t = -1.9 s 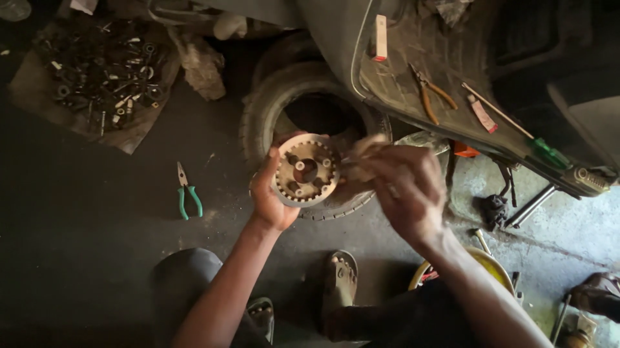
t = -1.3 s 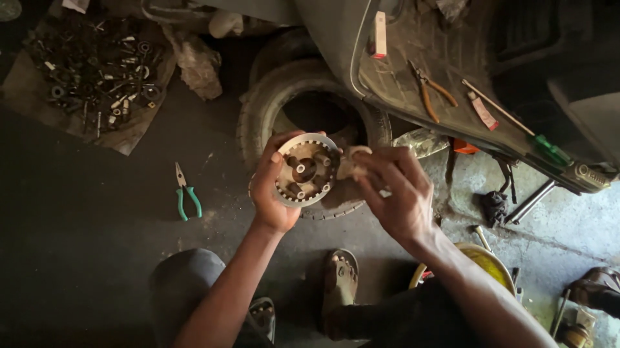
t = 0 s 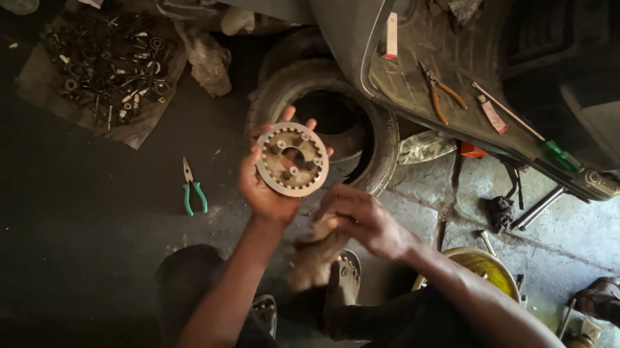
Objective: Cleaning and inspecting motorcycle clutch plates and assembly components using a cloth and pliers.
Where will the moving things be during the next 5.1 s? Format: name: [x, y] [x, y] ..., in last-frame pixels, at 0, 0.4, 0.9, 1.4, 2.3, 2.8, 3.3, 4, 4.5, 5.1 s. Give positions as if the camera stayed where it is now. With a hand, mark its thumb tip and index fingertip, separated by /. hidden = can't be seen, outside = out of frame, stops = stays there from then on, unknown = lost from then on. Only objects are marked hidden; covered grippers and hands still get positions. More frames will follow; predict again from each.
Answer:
round metal clutch pressure plate: [292, 159] [309, 166] [361, 178] [344, 168] [345, 181] [344, 180] [343, 180] [324, 169] [320, 165] [330, 174]
dirty brown cloth rag: [316, 251] [350, 183] [362, 216] [391, 171] [365, 191] [365, 180] [359, 178] [399, 159] [410, 154] [381, 161]
left hand: [256, 148]/[271, 125] [254, 147]/[287, 151] [338, 169]/[336, 162] [286, 154]/[327, 131] [303, 163]/[350, 149] [293, 157]/[340, 132] [318, 155]/[342, 158] [287, 147]/[318, 146] [281, 142]/[311, 144] [294, 147]/[320, 160]
right hand: [327, 225]/[319, 221] [383, 152]/[371, 151] [402, 126]/[391, 143] [424, 122]/[416, 125] [337, 158]/[338, 143] [355, 161]/[361, 144] [344, 162]/[347, 154] [447, 126]/[448, 130] [468, 120]/[462, 124] [400, 155]/[411, 136]

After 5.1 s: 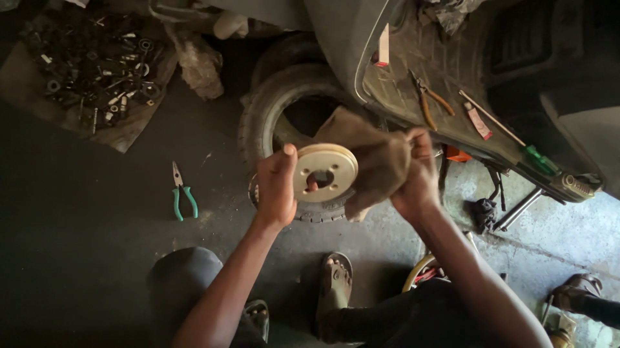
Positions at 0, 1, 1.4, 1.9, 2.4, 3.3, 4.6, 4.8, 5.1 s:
round metal clutch pressure plate: [323, 174] [321, 200] [320, 198] [323, 196] [323, 202] [320, 192] [300, 190] [314, 217] [310, 202]
dirty brown cloth rag: [373, 161] [332, 172] [349, 178] [339, 181] [332, 190] [346, 183] [339, 196] [334, 195] [334, 187]
left hand: [287, 147]/[313, 160] [326, 172]/[332, 192] [304, 158]/[309, 165] [301, 164]/[312, 181] [329, 175]/[308, 153] [299, 160]/[311, 164] [286, 148]/[304, 164] [330, 181]/[322, 173] [315, 157]/[314, 146]
right hand: [391, 155]/[402, 137] [341, 186]/[337, 178] [352, 179]/[345, 169] [348, 182]/[349, 181] [339, 183]/[329, 181] [351, 172]/[347, 167] [341, 184]/[334, 179] [329, 189]/[323, 185] [333, 180]/[331, 178]

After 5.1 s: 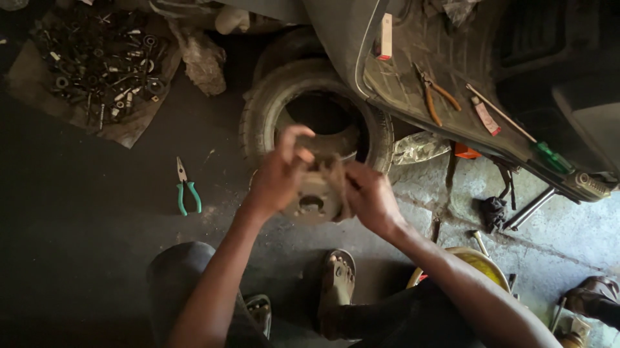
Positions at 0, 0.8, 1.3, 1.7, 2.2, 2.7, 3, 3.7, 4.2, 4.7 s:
round metal clutch pressure plate: [313, 199] [325, 195] [324, 169] [311, 178] [316, 193] [329, 203] [330, 191] [316, 177] [320, 186] [320, 181]
dirty brown cloth rag: [337, 184] [337, 163] [358, 170] [346, 180] [341, 182] [339, 176] [351, 159] [374, 161] [335, 147] [341, 140]
left hand: [318, 154]/[317, 143] [303, 167]/[315, 165] [273, 159]/[290, 142] [271, 155]/[285, 176] [309, 178]/[307, 179] [325, 166]/[321, 160] [306, 156]/[321, 149] [274, 149]/[299, 153] [281, 162]/[315, 157] [272, 155]/[303, 156]
right hand: [336, 177]/[335, 176] [345, 172]/[346, 172] [363, 157]/[355, 158] [351, 172]/[351, 172] [345, 178]/[343, 179] [340, 170]/[342, 179] [350, 151]/[340, 154] [389, 149]/[381, 150] [330, 145]/[333, 146] [324, 146]/[334, 151]

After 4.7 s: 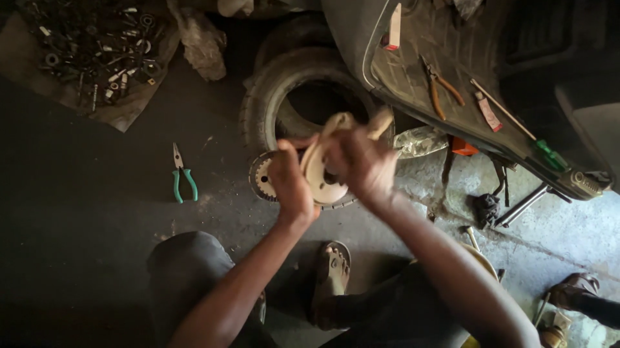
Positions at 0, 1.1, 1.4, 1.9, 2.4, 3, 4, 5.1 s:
round metal clutch pressure plate: [326, 172] [332, 157] [339, 152] [364, 122] [380, 120] [333, 146] [385, 133] [388, 153]
dirty brown cloth rag: [349, 130] [331, 200] [327, 184] [347, 158] [286, 139] [314, 193] [295, 167] [244, 136]
left hand: [279, 144]/[309, 146] [317, 156]/[327, 129] [299, 142]/[326, 133] [343, 155]/[328, 114] [282, 127]/[275, 106] [253, 128]/[310, 91] [295, 130]/[300, 140] [239, 106]/[234, 119]
right hand: [332, 136]/[341, 141] [325, 157]/[328, 135] [365, 129]/[368, 111] [373, 130]/[378, 114] [403, 121]/[398, 103] [354, 143]/[344, 127] [399, 128]/[390, 103] [446, 141]/[365, 107]

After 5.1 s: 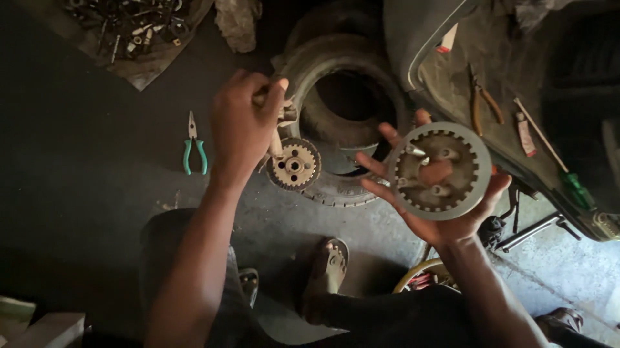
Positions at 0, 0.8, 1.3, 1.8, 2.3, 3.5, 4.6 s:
round metal clutch pressure plate: [439, 171] [368, 177] [297, 164] [289, 167] [290, 167] [299, 166] [299, 166]
dirty brown cloth rag: [279, 116] [285, 120] [288, 123] [283, 122] [284, 124] [293, 99] [357, 79]
left hand: [282, 83]/[272, 95] [286, 84]/[277, 91] [291, 81]/[285, 88] [295, 86]/[284, 94] [297, 90]/[287, 97] [271, 86]/[269, 87] [280, 93]/[278, 85]
right hand: [511, 173]/[418, 114] [386, 186]/[365, 135] [290, 190]/[309, 137] [277, 187]/[299, 137] [277, 184]/[300, 139] [364, 118]/[349, 127] [432, 74]/[436, 67]

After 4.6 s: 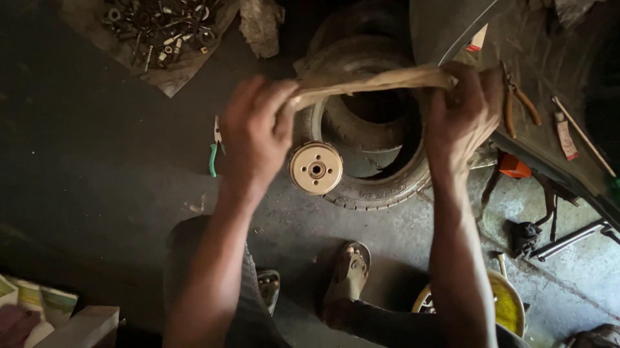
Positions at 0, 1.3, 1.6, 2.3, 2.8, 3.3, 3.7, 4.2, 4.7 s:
dirty brown cloth rag: [373, 82] [308, 148] [318, 150] [307, 177] [274, 143] [314, 169] [298, 136] [311, 163] [284, 139]
left hand: [297, 99]/[294, 91] [319, 115]/[338, 99] [326, 137]/[349, 116] [347, 162]/[349, 130] [268, 118]/[316, 82] [306, 119]/[354, 117] [308, 127]/[354, 123] [320, 133]/[365, 125] [330, 121]/[376, 118]
right hand: [450, 73]/[454, 66] [323, 188]/[334, 124] [441, 149]/[430, 110] [349, 172]/[349, 93] [406, 208]/[368, 116] [448, 133]/[395, 84] [435, 144]/[369, 96] [431, 137]/[371, 97] [413, 153]/[343, 108]

